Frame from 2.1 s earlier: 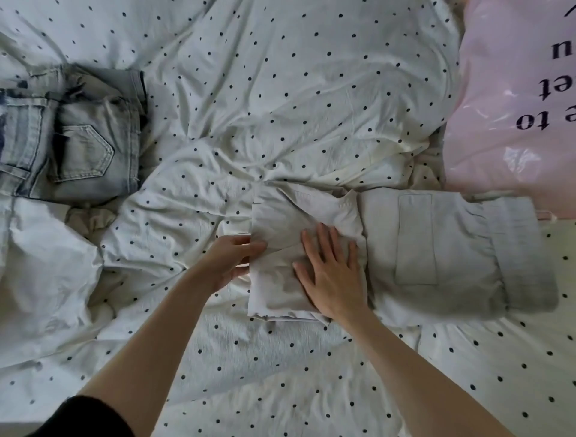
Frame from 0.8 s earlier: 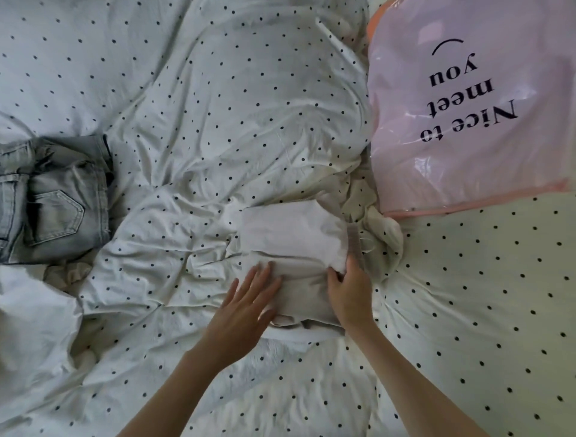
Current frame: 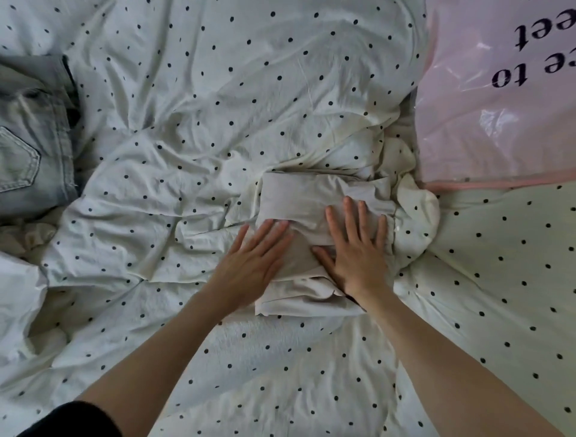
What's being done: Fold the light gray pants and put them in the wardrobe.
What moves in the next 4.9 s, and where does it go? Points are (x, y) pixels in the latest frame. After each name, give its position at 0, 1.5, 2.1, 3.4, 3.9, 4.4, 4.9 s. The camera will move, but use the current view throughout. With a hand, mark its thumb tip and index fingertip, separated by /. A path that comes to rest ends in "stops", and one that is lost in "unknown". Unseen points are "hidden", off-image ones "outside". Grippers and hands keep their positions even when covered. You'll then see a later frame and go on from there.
light gray pants: (317, 239) (269, 262) hidden hidden hidden hidden hidden
left hand: (274, 262)/(291, 232) (217, 303)/(240, 276) unknown
right hand: (315, 246)/(332, 208) (286, 335)/(294, 287) unknown

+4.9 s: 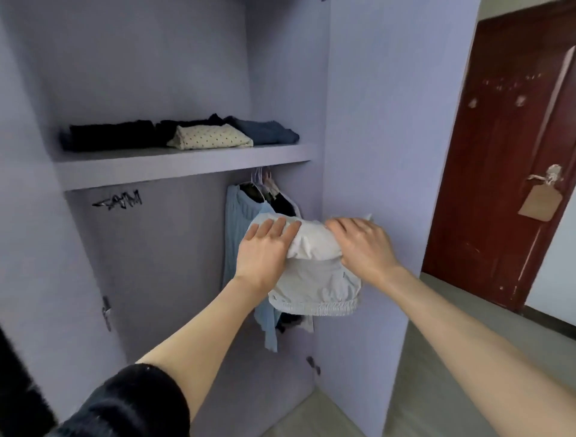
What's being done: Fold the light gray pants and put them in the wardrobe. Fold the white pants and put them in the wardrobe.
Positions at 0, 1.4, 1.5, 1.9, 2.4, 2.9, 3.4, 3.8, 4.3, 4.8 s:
light gray pants: (313, 261) (143, 125) (145, 127) (144, 125) (135, 123) (135, 123) hidden hidden hidden hidden
left hand: (277, 238)/(295, 212) (113, 133)/(122, 109) (117, 138)/(127, 116) (139, 135)/(133, 126) (130, 146)/(120, 131) (205, 335)/(187, 331) outside unknown
right hand: (355, 247)/(338, 229) (158, 122)/(143, 110) (157, 129)/(141, 114) (153, 141)/(135, 130) (158, 139)/(145, 122) (211, 305)/(190, 307) outside unknown

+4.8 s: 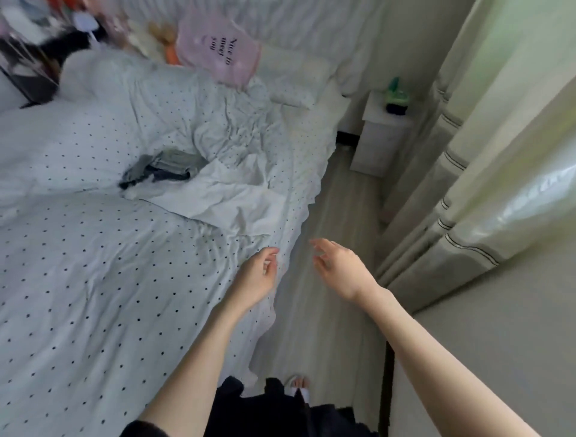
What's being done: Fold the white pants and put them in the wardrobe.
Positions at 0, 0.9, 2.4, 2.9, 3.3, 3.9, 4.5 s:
white pants: (225, 198) (225, 198) (240, 147) (238, 84) (268, 126) (280, 155) (283, 151)
left hand: (272, 261)/(278, 249) (231, 172)/(226, 171) (214, 130)/(210, 143) (213, 51)/(214, 46) (275, 108)/(273, 118) (250, 138)/(248, 147) (253, 130)/(256, 135)
right hand: (316, 257)/(310, 241) (252, 131)/(242, 130) (244, 116)/(250, 104) (232, 76)/(224, 72) (249, 89)/(246, 93) (256, 124)/(253, 122) (265, 126)/(262, 127)

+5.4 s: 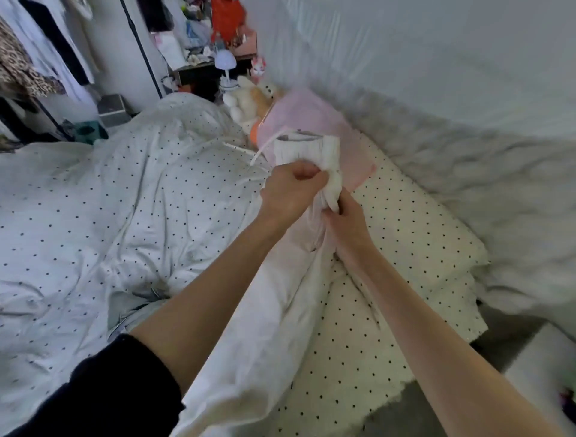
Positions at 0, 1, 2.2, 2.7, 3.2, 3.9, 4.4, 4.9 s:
white pants: (275, 302) (365, 280) (314, 355) (319, 369) (317, 368) (264, 355) (300, 314) (310, 311)
left hand: (326, 173)/(329, 176) (368, 301)/(355, 289) outside outside outside outside (232, 364)/(234, 357) (201, 397)/(193, 374)
right hand: (328, 217)/(315, 204) (401, 246)/(394, 232) (237, 413)/(224, 385) outside outside/(247, 432) outside/(186, 424) (265, 336)/(257, 347) (249, 345)/(258, 315)

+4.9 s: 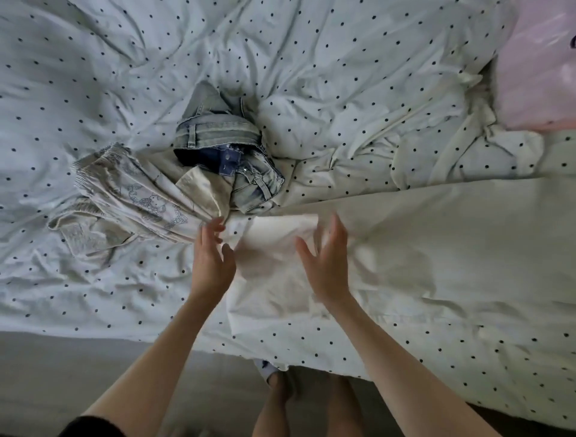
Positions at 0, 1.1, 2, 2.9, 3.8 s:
white pants: (396, 257) (396, 249) (444, 252) (487, 249) (524, 253)
left hand: (220, 249)/(224, 223) (259, 221)/(258, 218) (323, 230)/(319, 195) (367, 255)/(358, 244) (417, 242)/(411, 225)
right hand: (295, 239)/(326, 213) (329, 253)/(331, 256) (360, 225)/(339, 220) (392, 270)/(393, 240) (490, 245)/(499, 216)

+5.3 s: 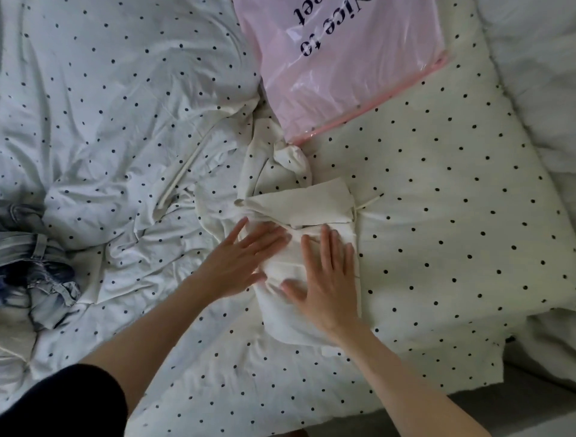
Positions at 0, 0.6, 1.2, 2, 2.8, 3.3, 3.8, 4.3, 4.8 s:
white pants: (301, 257) (297, 249) (204, 254) (149, 313) hidden hidden hidden hidden hidden
left hand: (267, 276)/(284, 232) (253, 227)/(275, 219) (195, 321)/(180, 277) (109, 378)/(125, 335) unknown
right hand: (281, 278)/(307, 233) (281, 266)/(298, 216) (235, 300)/(223, 251) (206, 322)/(181, 315) unknown

